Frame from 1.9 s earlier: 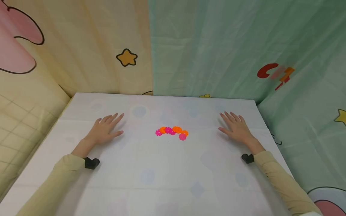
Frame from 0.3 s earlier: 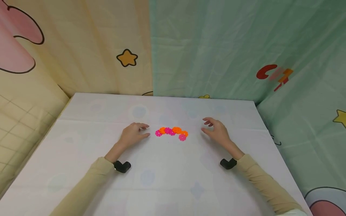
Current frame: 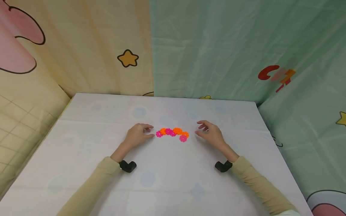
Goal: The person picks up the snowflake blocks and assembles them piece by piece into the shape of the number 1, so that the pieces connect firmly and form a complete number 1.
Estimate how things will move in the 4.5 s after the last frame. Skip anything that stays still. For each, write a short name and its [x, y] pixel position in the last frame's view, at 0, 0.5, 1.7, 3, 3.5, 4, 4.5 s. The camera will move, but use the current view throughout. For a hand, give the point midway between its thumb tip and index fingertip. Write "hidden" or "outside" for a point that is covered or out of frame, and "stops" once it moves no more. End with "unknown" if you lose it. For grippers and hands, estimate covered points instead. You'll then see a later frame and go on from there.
pink snowflake block: [159, 134] [159, 134] [158, 132] [158, 131] [160, 125] [166, 122] [170, 122]
pink snowflake block: [183, 139] [183, 139] [182, 138] [183, 136] [181, 128] [180, 123] [177, 121]
left hand: [152, 133] [157, 132] [159, 134] [157, 129] [158, 125] [165, 120] [167, 120]
right hand: [196, 128] [187, 132] [183, 138] [182, 135] [181, 127] [180, 121] [178, 120]

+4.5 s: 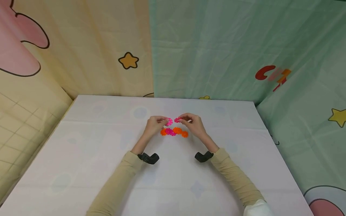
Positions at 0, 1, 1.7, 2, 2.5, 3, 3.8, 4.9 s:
pink snowflake block: [177, 120] [174, 121] [175, 120] [175, 119] [175, 120] [175, 120] [174, 121] [166, 121]
right hand: [178, 119] [176, 121] [177, 120] [177, 119] [177, 119] [176, 119] [175, 120] [184, 131]

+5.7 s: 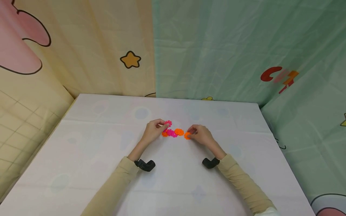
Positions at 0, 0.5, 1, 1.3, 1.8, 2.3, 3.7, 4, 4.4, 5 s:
orange snowflake block: [188, 136] [188, 134] [185, 126] [183, 123] [179, 121] [178, 120] [178, 121] [177, 122] [174, 123] [168, 123]
left hand: [167, 126] [168, 126] [171, 127] [171, 126] [172, 126] [173, 126] [173, 124] [174, 125] [171, 125] [167, 125]
right hand: [187, 135] [187, 134] [184, 125] [183, 122] [179, 119] [178, 118] [178, 119] [179, 120] [178, 120] [181, 129]

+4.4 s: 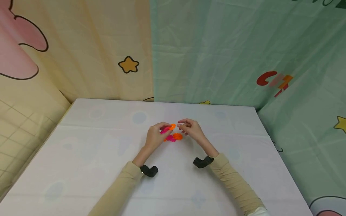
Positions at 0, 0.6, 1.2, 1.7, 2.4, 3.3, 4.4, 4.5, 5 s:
orange snowflake block: [180, 137] [180, 137] [179, 136] [180, 136] [181, 130] [178, 128] stops
right hand: [177, 124] [180, 132] [178, 137] [180, 136] [180, 129] [177, 125] stops

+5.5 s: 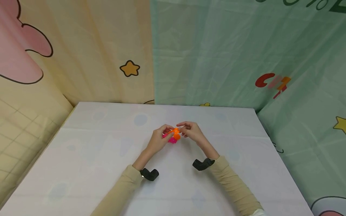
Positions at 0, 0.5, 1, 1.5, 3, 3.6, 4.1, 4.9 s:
orange snowflake block: [171, 131] [168, 132] [163, 132] [160, 131] [162, 134] [164, 135] [164, 135] hidden
orange snowflake block: [176, 131] [173, 130] [168, 130] [166, 129] [168, 132] stops
orange snowflake block: [177, 137] [177, 137] [177, 137] [177, 137] [178, 132] [176, 129] stops
left hand: [173, 132] [170, 132] [167, 132] [164, 130] [166, 134] [168, 134] stops

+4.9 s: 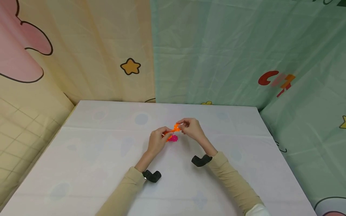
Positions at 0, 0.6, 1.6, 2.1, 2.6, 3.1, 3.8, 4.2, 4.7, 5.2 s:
orange snowflake block: hidden hidden [166, 133] [164, 134] [159, 133] [157, 133] [157, 133] hidden hidden hidden
orange snowflake block: [171, 131] [172, 131] [171, 130] [170, 131] [164, 129] [161, 128] [161, 129] [160, 130] [161, 131] [163, 132]
orange snowflake block: [177, 127] [177, 128] [176, 127] [174, 127] [168, 126] [165, 125] [165, 126] [165, 127] [166, 128] [168, 129]
magenta snowflake block: [175, 139] [175, 139] [175, 139] [175, 139] [175, 139] [175, 139] [175, 138] [175, 137] [176, 132] [176, 127]
left hand: [171, 133] [172, 133] [172, 131] [172, 131] [166, 129] [163, 128] [163, 128] [163, 129] [165, 130] [166, 131]
right hand: [177, 126] [177, 127] [177, 124] [177, 125] [177, 129] [175, 135] [173, 139] [175, 136] [176, 130] [176, 125]

